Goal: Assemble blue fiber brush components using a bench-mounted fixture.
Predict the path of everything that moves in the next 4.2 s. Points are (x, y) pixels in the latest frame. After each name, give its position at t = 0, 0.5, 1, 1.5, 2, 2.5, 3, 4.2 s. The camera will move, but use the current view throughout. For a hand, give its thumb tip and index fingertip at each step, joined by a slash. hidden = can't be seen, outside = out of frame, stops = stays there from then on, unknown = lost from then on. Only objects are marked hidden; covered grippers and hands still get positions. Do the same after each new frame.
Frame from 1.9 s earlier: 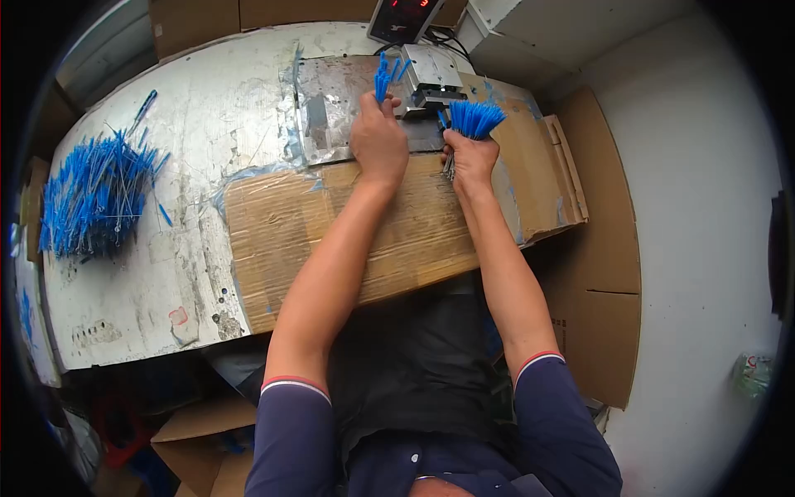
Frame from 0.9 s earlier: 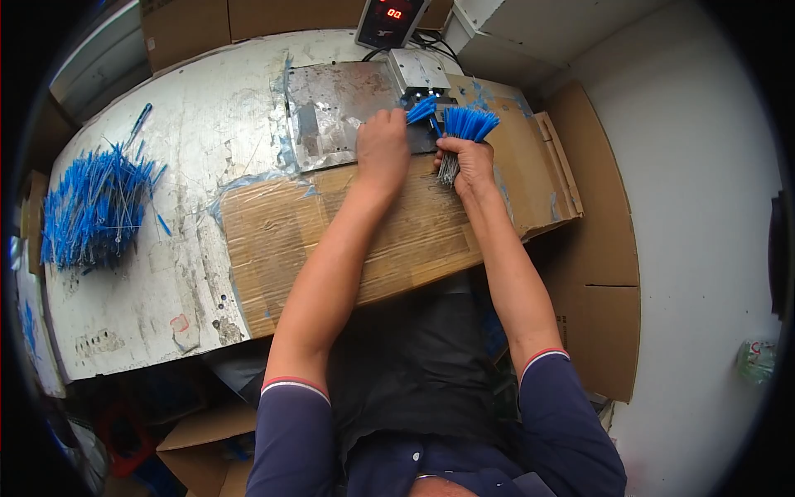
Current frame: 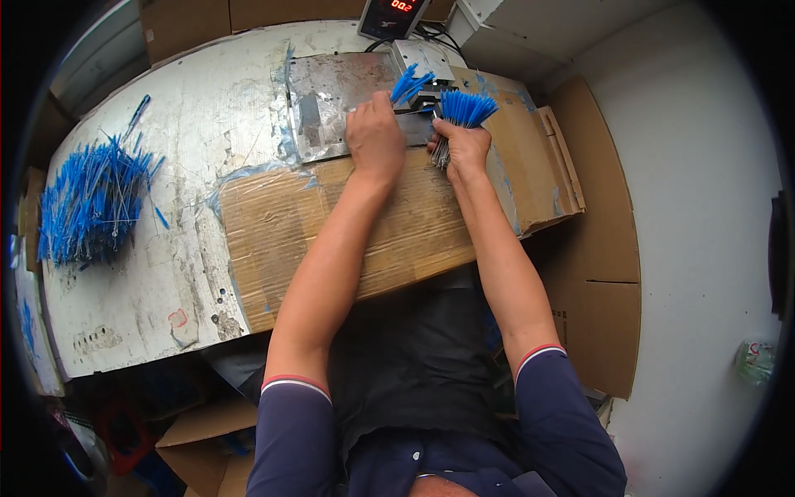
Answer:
small bunch of blue-tipped wire brushes: (399, 93) (416, 106) (414, 107) (400, 93) (412, 103) (416, 105) (408, 89) (387, 83)
large bundle of blue-tipped wire brushes: (457, 124) (465, 133) (461, 134) (457, 125) (462, 130) (461, 136) (452, 140) (460, 129)
left hand: (389, 104)/(387, 98) (399, 120)/(403, 112) (398, 122)/(401, 115) (386, 111)/(388, 106) (395, 120)/(398, 110) (399, 117)/(401, 113) (407, 105)/(401, 104) (389, 97)/(387, 99)
right hand: (435, 122)/(441, 125) (446, 129)/(452, 127) (443, 134)/(447, 132) (437, 126)/(442, 127) (444, 123)/(446, 125) (442, 135)/(445, 134) (433, 140)/(436, 138) (436, 128)/(444, 127)

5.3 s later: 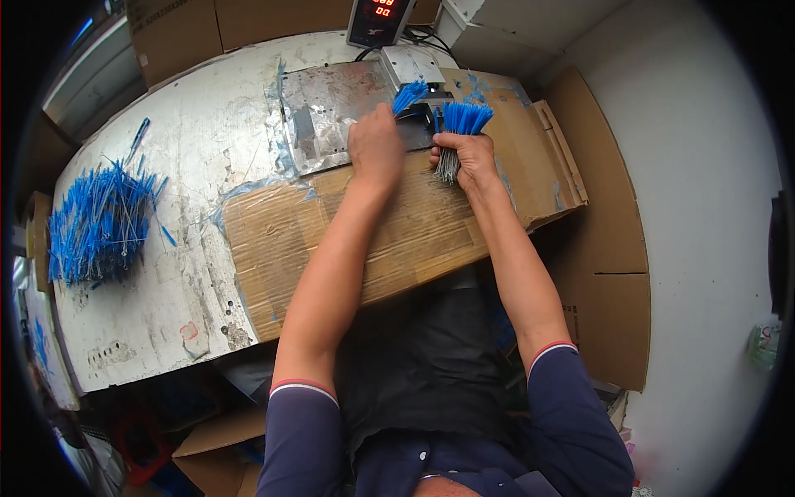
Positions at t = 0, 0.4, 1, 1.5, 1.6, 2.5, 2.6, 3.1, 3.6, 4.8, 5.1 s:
small bunch of blue-tipped wire brushes: (400, 104) (402, 110) (390, 99) (400, 102) (399, 103) (391, 98) (390, 98) (388, 99) (398, 104) (380, 92) (383, 93)
left hand: (389, 118)/(388, 117) (386, 126)/(390, 121) (380, 112)/(379, 109) (388, 119)/(389, 117) (387, 120)/(388, 118) (381, 117)/(382, 115) (381, 116)/(381, 115) (382, 110)/(377, 109) (388, 119)/(387, 117) (377, 109)/(371, 106) (379, 106)/(373, 103)

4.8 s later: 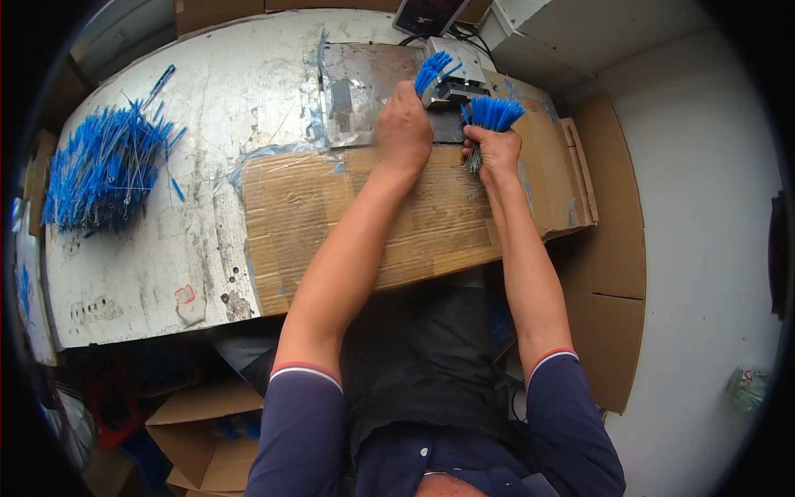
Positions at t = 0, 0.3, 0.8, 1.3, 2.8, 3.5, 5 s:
small bunch of blue-tipped wire brushes: (424, 80) (427, 81) (440, 93) (445, 105) (432, 88) (425, 99) (421, 106)
large bundle of blue-tipped wire brushes: (486, 130) (487, 130) (487, 138) (487, 135) (494, 138) (490, 142) (472, 146)
left hand: (417, 95)/(412, 91) (420, 93)/(415, 88) (425, 108)/(427, 103) (428, 115)/(430, 111) (419, 102)/(419, 99) (416, 112)/(404, 107) (442, 114)/(439, 118)
right hand: (465, 127)/(473, 127) (467, 123)/(472, 125) (468, 131)/(472, 130) (466, 134)/(471, 136) (477, 127)/(481, 129) (476, 130)/(478, 132) (454, 146)/(455, 138)

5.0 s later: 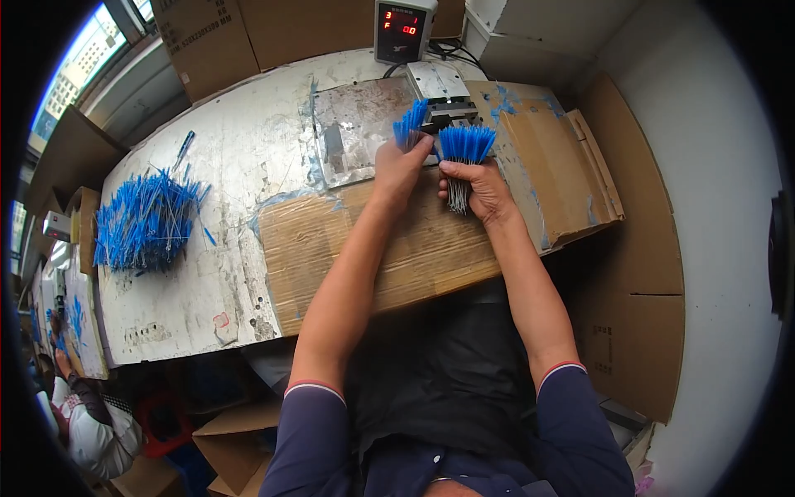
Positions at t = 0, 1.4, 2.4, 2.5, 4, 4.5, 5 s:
small bunch of blue-tipped wire brushes: (407, 134) (410, 128) (421, 127) (419, 126) (389, 123) (394, 120) (425, 126)
large bundle of blue-tipped wire brushes: (463, 163) (480, 141) (483, 152) (481, 152) (476, 144) (475, 140) (477, 148)
left hand: (428, 138)/(428, 142) (401, 130)/(400, 122) (410, 142)/(412, 136) (408, 141)/(410, 135) (400, 121)/(400, 124) (401, 125)/(397, 124) (414, 141)/(416, 132)
right hand: (445, 167)/(447, 158) (460, 140)/(463, 142) (465, 150)/(468, 149) (463, 151)/(466, 150) (460, 149)/(464, 152) (458, 145)/(460, 146) (460, 143)/(464, 144)

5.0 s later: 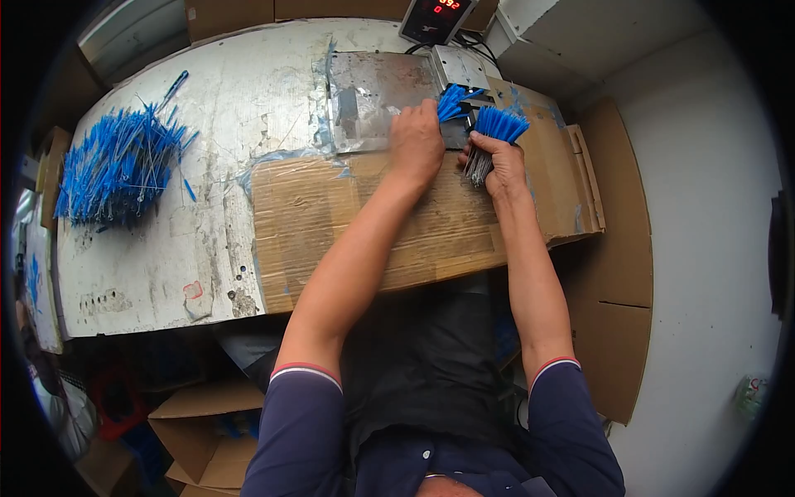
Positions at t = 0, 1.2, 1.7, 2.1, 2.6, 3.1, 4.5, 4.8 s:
small bunch of blue-tipped wire brushes: (445, 109) (432, 99) (444, 109) (449, 116) (434, 99) (457, 113) (413, 93) (415, 93)
left hand: (430, 122)/(434, 113) (420, 106)/(420, 97) (427, 123)/(430, 110) (429, 121)/(431, 118) (451, 107)/(457, 115) (463, 122)/(463, 126) (417, 97)/(415, 100) (419, 97)/(416, 100)
right hand: (474, 133)/(476, 134) (467, 127)/(471, 131) (474, 137)/(476, 136) (479, 140)/(477, 140) (463, 153)/(464, 144) (478, 130)/(480, 131) (471, 131)/(478, 132) (468, 128)/(477, 129)

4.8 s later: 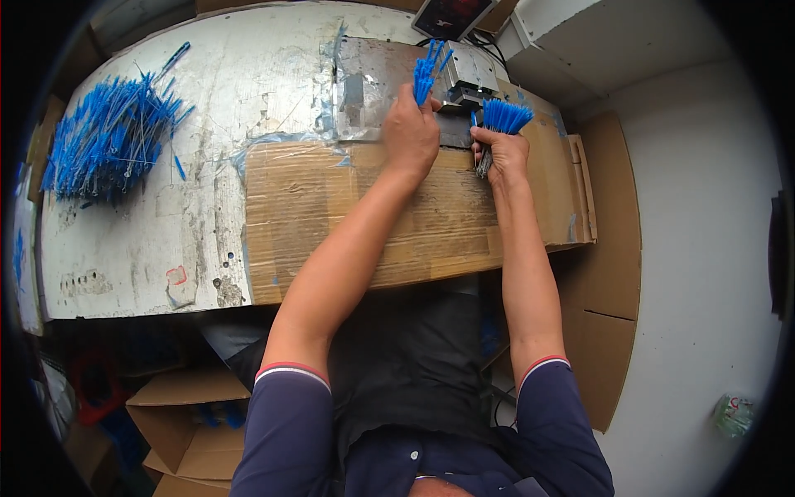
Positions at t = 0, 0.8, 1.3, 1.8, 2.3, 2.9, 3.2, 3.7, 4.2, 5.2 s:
small bunch of blue-tipped wire brushes: (422, 86) (454, 103) (454, 105) (445, 98) (441, 91) (452, 104) (457, 108) (445, 96) (450, 96) (434, 88)
large bundle of blue-tipped wire brushes: (497, 134) (497, 138) (497, 146) (498, 141) (495, 132) (497, 145) (501, 148) (487, 144) (481, 149) (496, 137)
left hand: (427, 90)/(423, 94) (438, 115)/(437, 107) (438, 119)/(439, 112) (432, 112)/(433, 104) (431, 103)/(429, 95) (437, 116)/(438, 110) (438, 117)/(441, 113) (437, 104)/(434, 99) (450, 106)/(449, 101) (426, 99)/(423, 92)
right hand: (471, 127)/(480, 129) (481, 126)/(485, 129) (484, 138)/(485, 137) (478, 139)/(480, 140) (473, 129)/(476, 131) (481, 132)/(483, 133) (485, 137)/(487, 138) (468, 140)/(472, 139) (461, 144)/(465, 138) (476, 130)/(478, 132)

